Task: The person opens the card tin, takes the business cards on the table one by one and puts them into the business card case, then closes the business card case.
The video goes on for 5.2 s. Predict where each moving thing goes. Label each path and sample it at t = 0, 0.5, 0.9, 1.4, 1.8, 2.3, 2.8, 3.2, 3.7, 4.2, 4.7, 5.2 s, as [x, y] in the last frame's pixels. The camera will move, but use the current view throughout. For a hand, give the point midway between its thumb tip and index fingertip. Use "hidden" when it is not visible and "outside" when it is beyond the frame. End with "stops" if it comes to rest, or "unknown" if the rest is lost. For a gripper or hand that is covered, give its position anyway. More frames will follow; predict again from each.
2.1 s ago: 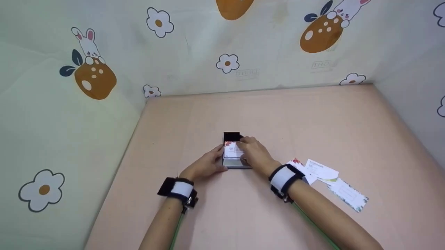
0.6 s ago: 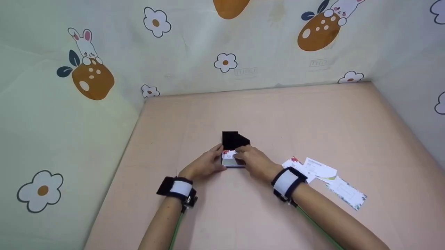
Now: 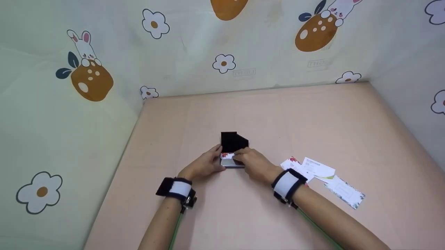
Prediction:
right hand: [236, 164] [234, 160] [236, 158] [247, 161] [259, 163] [278, 165] [289, 169] [294, 172] [295, 173] [293, 177] [296, 187] [297, 188]

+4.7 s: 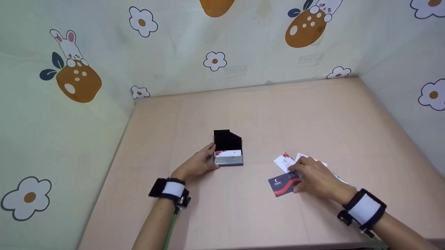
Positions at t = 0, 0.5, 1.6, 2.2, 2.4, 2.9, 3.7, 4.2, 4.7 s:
navy business card with red wave: [285, 183] [285, 182] [285, 183] [284, 184] [281, 183] [273, 173] [256, 159] [245, 154] [236, 149]
right hand: [289, 183] [290, 184] [288, 181] [287, 186] [286, 184] [279, 174] [260, 160] [250, 158] [240, 153]

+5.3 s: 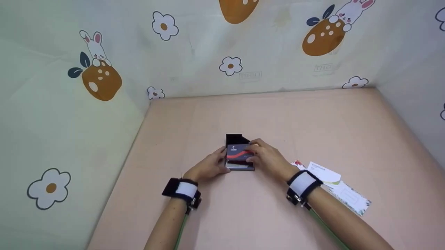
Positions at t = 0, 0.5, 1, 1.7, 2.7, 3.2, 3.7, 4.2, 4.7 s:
right hand: [242, 157] [241, 156] [241, 157] [245, 162] [246, 166] [265, 167] [286, 170] [299, 176] [304, 180]

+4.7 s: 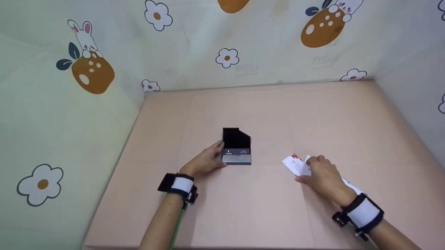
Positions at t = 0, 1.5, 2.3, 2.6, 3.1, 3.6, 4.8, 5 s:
white business card with red flowers: [298, 167] [297, 166] [289, 162] [281, 155] [273, 150] [264, 146] [243, 143] [241, 143]
right hand: [300, 174] [299, 176] [292, 168] [286, 161] [279, 155] [268, 151] [247, 148] [246, 148]

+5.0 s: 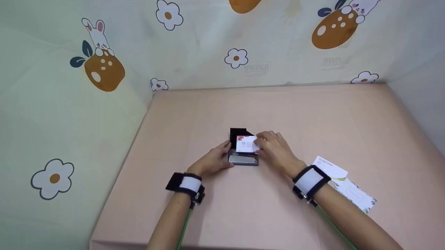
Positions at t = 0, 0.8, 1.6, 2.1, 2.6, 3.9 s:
white business card with red flowers: [249, 144] [243, 146] [243, 147] [242, 149] stops
right hand: [253, 149] [247, 152] [245, 152] [248, 154] [248, 160] [267, 160]

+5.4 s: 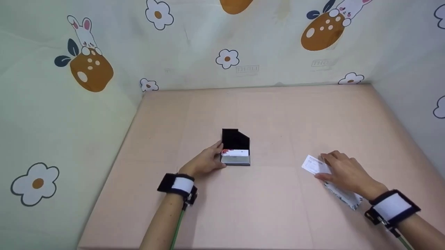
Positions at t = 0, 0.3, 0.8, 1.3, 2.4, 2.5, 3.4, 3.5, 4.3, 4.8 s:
white business card with gold curve: [318, 167] [318, 167] [317, 167] [312, 164] [278, 150] [274, 149] [248, 146] [246, 147] [234, 146] [234, 148]
right hand: [317, 169] [317, 169] [315, 168] [311, 165] [275, 151] [272, 150] [246, 147] [244, 147] [233, 147] [232, 149]

